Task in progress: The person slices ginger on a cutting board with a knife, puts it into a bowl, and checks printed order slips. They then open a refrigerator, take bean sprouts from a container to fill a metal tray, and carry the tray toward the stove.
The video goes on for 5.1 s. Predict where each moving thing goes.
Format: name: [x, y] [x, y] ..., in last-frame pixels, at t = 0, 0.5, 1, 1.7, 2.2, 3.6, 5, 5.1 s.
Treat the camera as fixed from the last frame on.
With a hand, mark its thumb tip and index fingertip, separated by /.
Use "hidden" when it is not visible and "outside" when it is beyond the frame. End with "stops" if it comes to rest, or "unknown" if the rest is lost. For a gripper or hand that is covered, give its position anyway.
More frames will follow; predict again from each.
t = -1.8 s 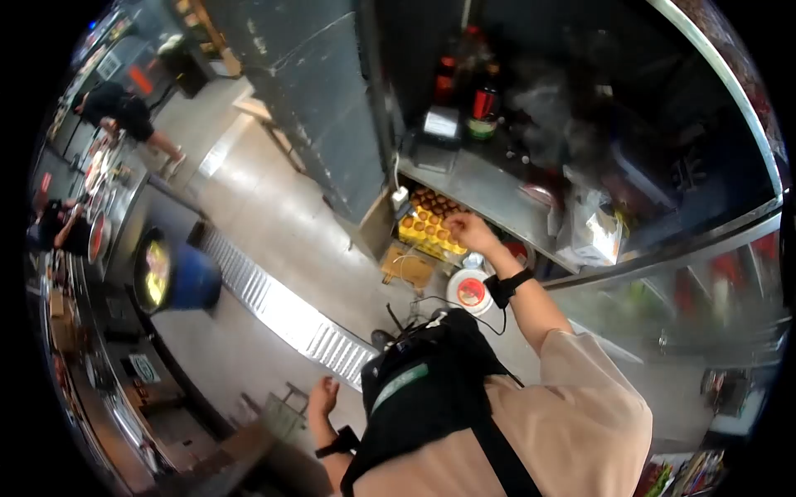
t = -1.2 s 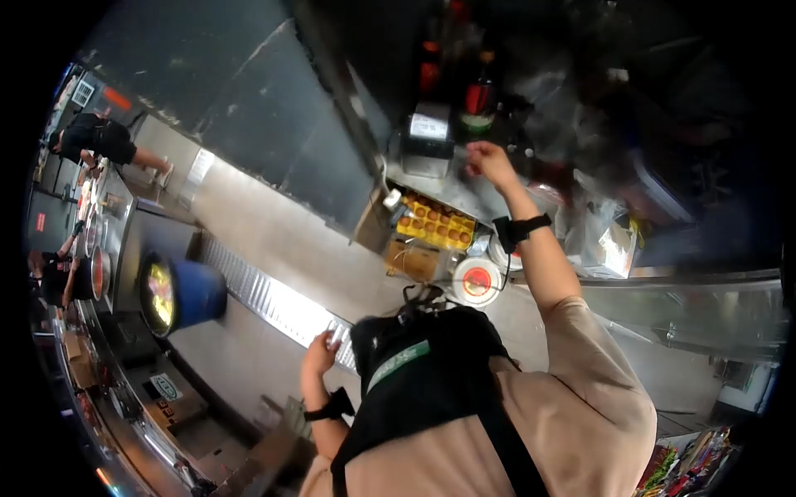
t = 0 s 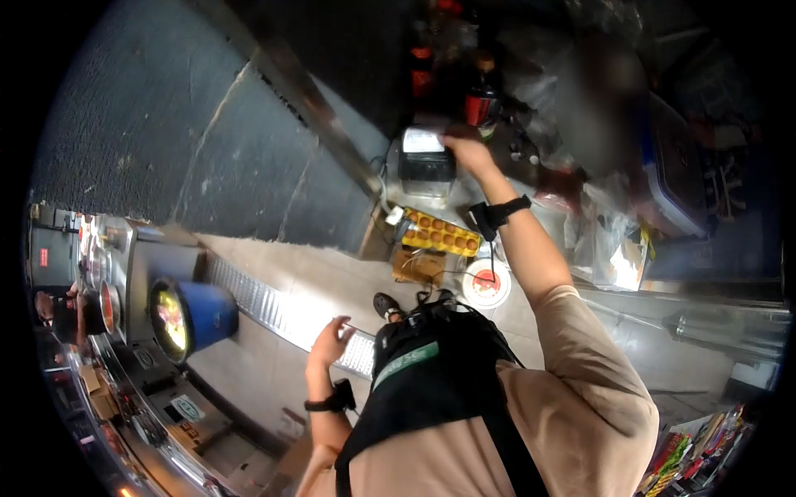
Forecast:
white printed order slip: [423, 140] [431, 268] [475, 292] [516, 242] [510, 231] [526, 222] hidden hidden
white printed order slip: hidden [423, 228] [467, 256] [509, 213] [501, 205] [529, 188] hidden hidden
white printed order slip: hidden [437, 195] [469, 226] [503, 180] [497, 181] [488, 186] hidden hidden
left hand: [353, 330]/[347, 319] [360, 214]/[403, 206] [449, 224]/[457, 216] [488, 190]/[488, 183] [479, 180]/[480, 175] [499, 206]/[501, 190] [140, 211]/[141, 204] [134, 198]/[133, 192]
right hand: [443, 141]/[448, 140] [452, 269]/[444, 263] [493, 297]/[491, 290] [523, 232]/[521, 218] [512, 221]/[510, 215] [538, 227]/[552, 221] [169, 163]/[168, 161] [155, 151]/[154, 150]

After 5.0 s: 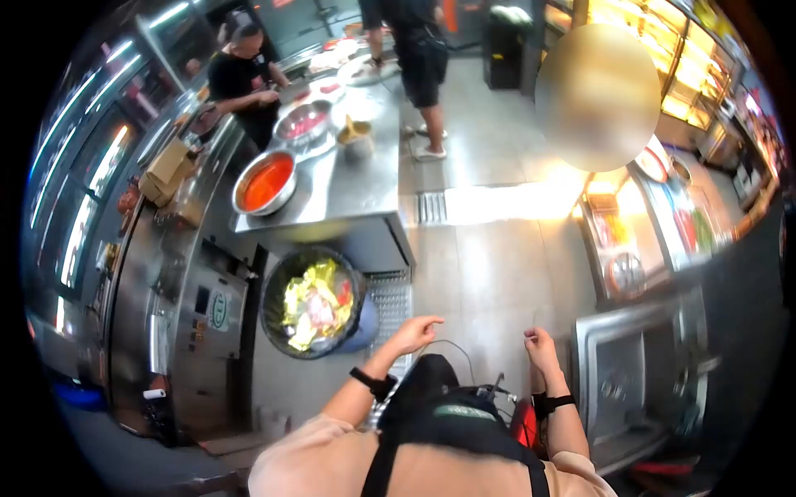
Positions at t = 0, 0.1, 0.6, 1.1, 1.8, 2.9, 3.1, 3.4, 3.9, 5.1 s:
left hand: [431, 334]/[442, 323] [437, 281]/[444, 267] [484, 106]/[487, 105] [485, 47]/[485, 47] [471, 16]/[471, 17] outside/[454, 0] outside outside outside [587, 17]/[588, 18]
right hand: [527, 341]/[527, 334] [528, 274]/[527, 268] [576, 182]/[576, 181] [513, 47]/[513, 46] [487, 21]/[487, 21] outside outside outside [531, 1]/[532, 1] [611, 35]/[611, 35]

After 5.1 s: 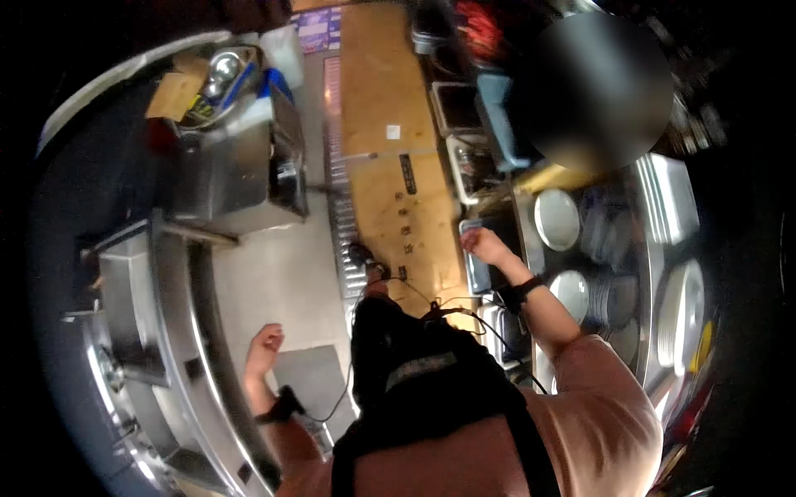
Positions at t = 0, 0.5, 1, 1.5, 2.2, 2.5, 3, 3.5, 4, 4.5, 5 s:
dark rectangular metal tray: hidden hidden hidden hidden hidden hidden [456, 117] [434, 82] [421, 131] [438, 467] outside
left hand: [278, 339]/[281, 328] [271, 162]/[271, 162] [315, 155]/[314, 159] [326, 125]/[324, 132] [339, 111]/[338, 114] [324, 133]/[322, 139] [338, 106]/[339, 108] [326, 94]/[327, 96] [373, 97]/[375, 103] [471, 388]/[468, 385] outside
right hand: [468, 243]/[464, 240] [443, 125]/[449, 124] [446, 118]/[451, 118] [450, 127]/[453, 129] [447, 121]/[451, 120] [444, 121]/[452, 118] [455, 127]/[461, 124] [442, 95]/[444, 96] [441, 163]/[442, 160] [407, 479]/[412, 476] outside

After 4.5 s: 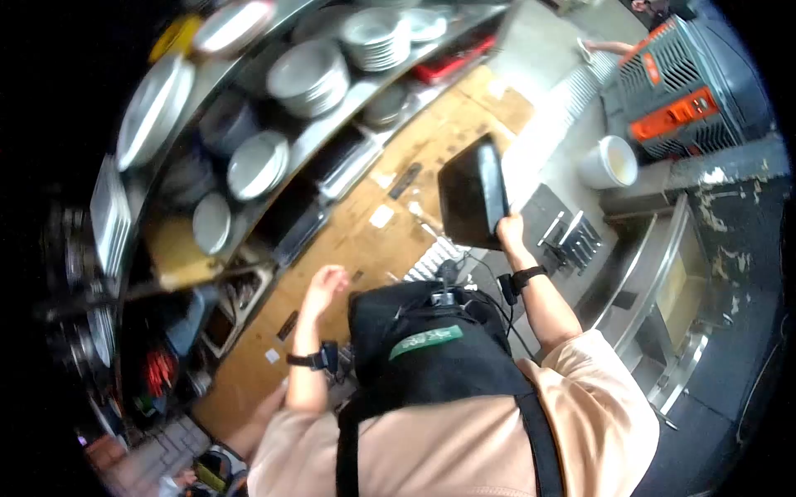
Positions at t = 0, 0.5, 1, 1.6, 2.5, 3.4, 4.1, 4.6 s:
dark rectangular metal tray: [473, 193] [565, 51] [611, 8] outside outside outside outside outside
left hand: [340, 271]/[343, 270] [531, 31]/[538, 50] [588, 5]/[590, 9] outside outside outside outside outside
right hand: [503, 218]/[498, 212] [600, 88]/[601, 86] [644, 47]/[640, 35] [649, 1]/outside outside outside outside outside

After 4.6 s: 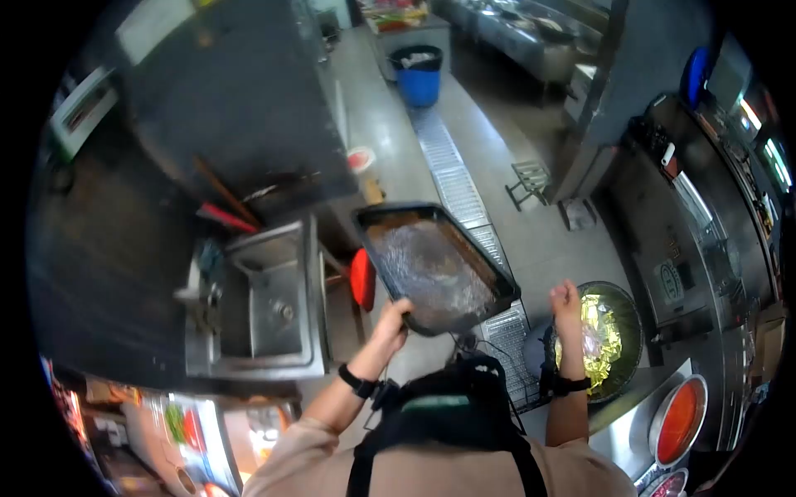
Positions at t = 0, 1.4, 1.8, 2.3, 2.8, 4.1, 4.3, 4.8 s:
dark rectangular metal tray: [433, 268] [388, 33] [368, 39] [363, 44] [362, 52] [364, 83] stops
glass refrigerator door: hidden [312, 35] [309, 41] [318, 28] [350, 54] [336, 70] stops
white plastic container of bean sprouts: hidden hidden hidden hidden [328, 62] [330, 94] stops
left hand: [410, 306]/[412, 291] [371, 31]/[369, 35] [326, 32]/[320, 37] [348, 30]/[348, 33] [390, 40]/[389, 43] [343, 90]/[341, 92] [330, 96]/[321, 102] [330, 111]/[316, 117]
right hand: [550, 292]/[562, 280] [408, 31]/[408, 32] [384, 31]/[384, 32] [374, 37]/[375, 38] [369, 46]/[370, 47] [374, 72]/[374, 74] stops

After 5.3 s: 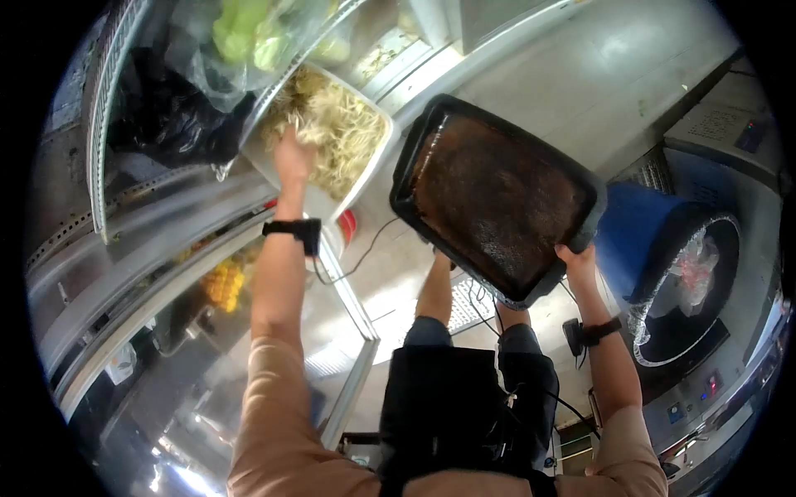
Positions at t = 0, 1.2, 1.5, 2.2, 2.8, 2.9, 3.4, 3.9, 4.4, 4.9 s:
dark rectangular metal tray: [496, 199] [500, 184] [496, 177] [522, 182] [544, 186] [545, 185] [537, 189] [532, 179] [527, 185] [546, 193]
handful of bean sprouts: [311, 124] [511, 189] [507, 183] [537, 186] [564, 179] [566, 181] [571, 204] [551, 193] [549, 195] [560, 203]
handful of bean sprouts: hidden hidden [326, 99] [515, 176] [505, 159] [504, 157] [493, 159] [502, 148] [504, 159] [511, 160]
handful of bean sprouts: hidden hidden hidden hidden hidden hidden hidden hidden [334, 130] [466, 155]
left hand: [311, 146]/[297, 128] [341, 105]/[304, 76] [342, 109]/[330, 88] [514, 207]/[532, 180] [585, 240]/[588, 197] [592, 264]/[603, 227] [587, 214]/[586, 173] [495, 213]/[518, 178] [349, 153]/[340, 123] [450, 185]/[471, 136]
right hand: [559, 245]/[562, 232] [575, 226]/[578, 220] [569, 228]/[573, 218] [587, 238]/[590, 231] [605, 247]/[606, 232] [604, 246]/[606, 230] [601, 252]/[603, 236] [604, 249]/[605, 237] [600, 257]/[606, 239] [607, 262]/[610, 249]

